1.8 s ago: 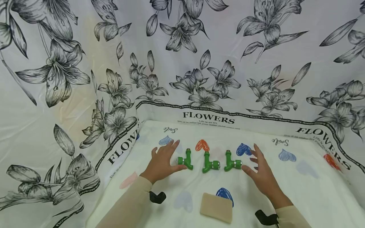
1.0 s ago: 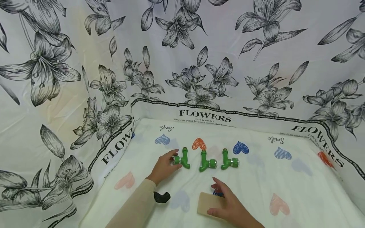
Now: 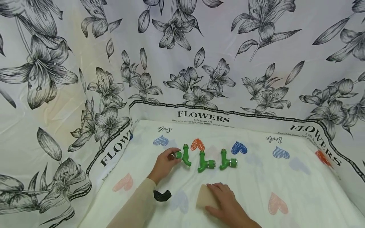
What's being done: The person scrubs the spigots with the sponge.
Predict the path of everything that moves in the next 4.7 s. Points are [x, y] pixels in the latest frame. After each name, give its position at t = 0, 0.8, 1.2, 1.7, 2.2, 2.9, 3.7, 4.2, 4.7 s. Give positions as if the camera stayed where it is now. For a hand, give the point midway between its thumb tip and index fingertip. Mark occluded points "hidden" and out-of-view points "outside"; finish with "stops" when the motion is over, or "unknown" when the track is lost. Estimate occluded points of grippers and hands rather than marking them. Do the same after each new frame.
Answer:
green spigot: [184, 156] [201, 154] [199, 158] [207, 167] [204, 164] [199, 159] [207, 168] [207, 168] [200, 162]
beige sponge: [208, 198] [213, 166] [213, 165] [221, 158] [216, 163] [211, 171] [219, 161] [219, 162] [210, 172]
left hand: [177, 156] [194, 156] [197, 160] [199, 164] [199, 163] [197, 160] [200, 166] [200, 166] [197, 163]
right hand: [201, 197] [208, 167] [208, 166] [217, 158] [211, 163] [205, 172] [214, 161] [214, 162] [204, 171]

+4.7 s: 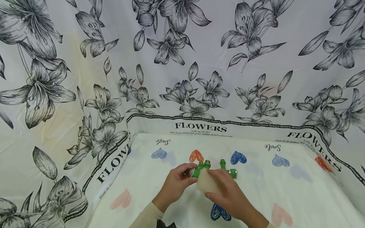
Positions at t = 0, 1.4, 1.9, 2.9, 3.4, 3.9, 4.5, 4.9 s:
green spigot: [197, 172] [204, 180] [200, 176] [202, 177] [203, 178] [201, 176] stops
beige sponge: [208, 182] [218, 175] [215, 182] [219, 174] [224, 171] [217, 177] [213, 181] [215, 177]
right hand: [202, 182] [211, 175] [209, 181] [213, 171] [217, 169] [211, 174] [207, 179] [209, 175]

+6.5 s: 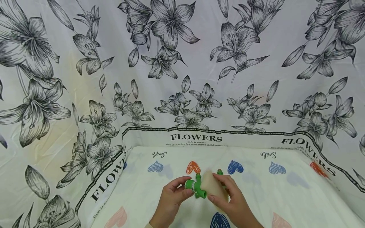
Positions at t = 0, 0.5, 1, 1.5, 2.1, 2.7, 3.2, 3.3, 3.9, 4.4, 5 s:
beige sponge: [213, 186] [211, 193] [212, 188] [219, 180] [211, 187] [208, 191] [207, 188] [208, 188] [217, 181] [206, 192] [207, 190]
left hand: [188, 185] [187, 183] [187, 185] [188, 187] [187, 184] [194, 191] [199, 195] [199, 195] [200, 199] [197, 195] [197, 197]
right hand: [206, 184] [205, 189] [205, 185] [213, 179] [205, 183] [202, 186] [201, 185] [202, 184] [211, 177] [200, 186] [199, 188]

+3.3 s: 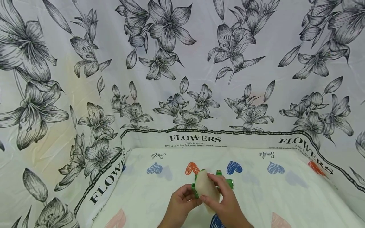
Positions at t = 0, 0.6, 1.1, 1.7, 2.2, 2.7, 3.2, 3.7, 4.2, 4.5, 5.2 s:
green spigot: [194, 188] [200, 190] [193, 183] [193, 184] [198, 190] [198, 190] [191, 184] [196, 189] [198, 189] [194, 180] [193, 183]
beige sponge: [206, 188] [216, 181] [205, 192] [205, 190] [213, 185] [211, 187] [203, 194] [209, 190] [212, 186] [205, 194] [207, 192]
right hand: [200, 184] [209, 177] [199, 187] [198, 188] [206, 181] [205, 183] [196, 191] [201, 185] [206, 183] [199, 189] [200, 187]

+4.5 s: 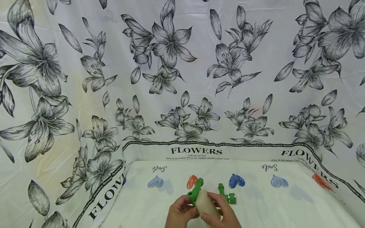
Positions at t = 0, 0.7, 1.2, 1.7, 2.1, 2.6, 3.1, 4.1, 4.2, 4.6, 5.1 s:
green spigot: [195, 192] [195, 195] [197, 197] [192, 192] [194, 194] [201, 199] [194, 191] [198, 197] [198, 198] [192, 192] [192, 192]
beige sponge: [206, 206] [209, 204] [212, 207] [204, 207] [207, 208] [214, 202] [205, 209] [211, 205] [210, 205] [204, 210] [201, 212]
left hand: [195, 206] [196, 203] [199, 206] [192, 201] [194, 202] [197, 206] [192, 200] [196, 203] [196, 203] [190, 199] [191, 201]
right hand: [200, 201] [202, 199] [205, 198] [197, 203] [200, 203] [205, 196] [198, 206] [203, 198] [202, 199] [197, 205] [194, 208]

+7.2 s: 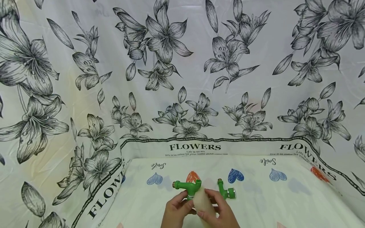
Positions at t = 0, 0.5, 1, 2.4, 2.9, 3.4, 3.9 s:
green spigot: [190, 188] [195, 190] [191, 187] [188, 192] [185, 196] [188, 197] [188, 197]
beige sponge: [204, 204] [208, 203] [200, 208] [202, 207] [204, 203] [209, 199] [210, 198]
right hand: [197, 199] [201, 196] [193, 205] [196, 202] [197, 200] [202, 194] [203, 193]

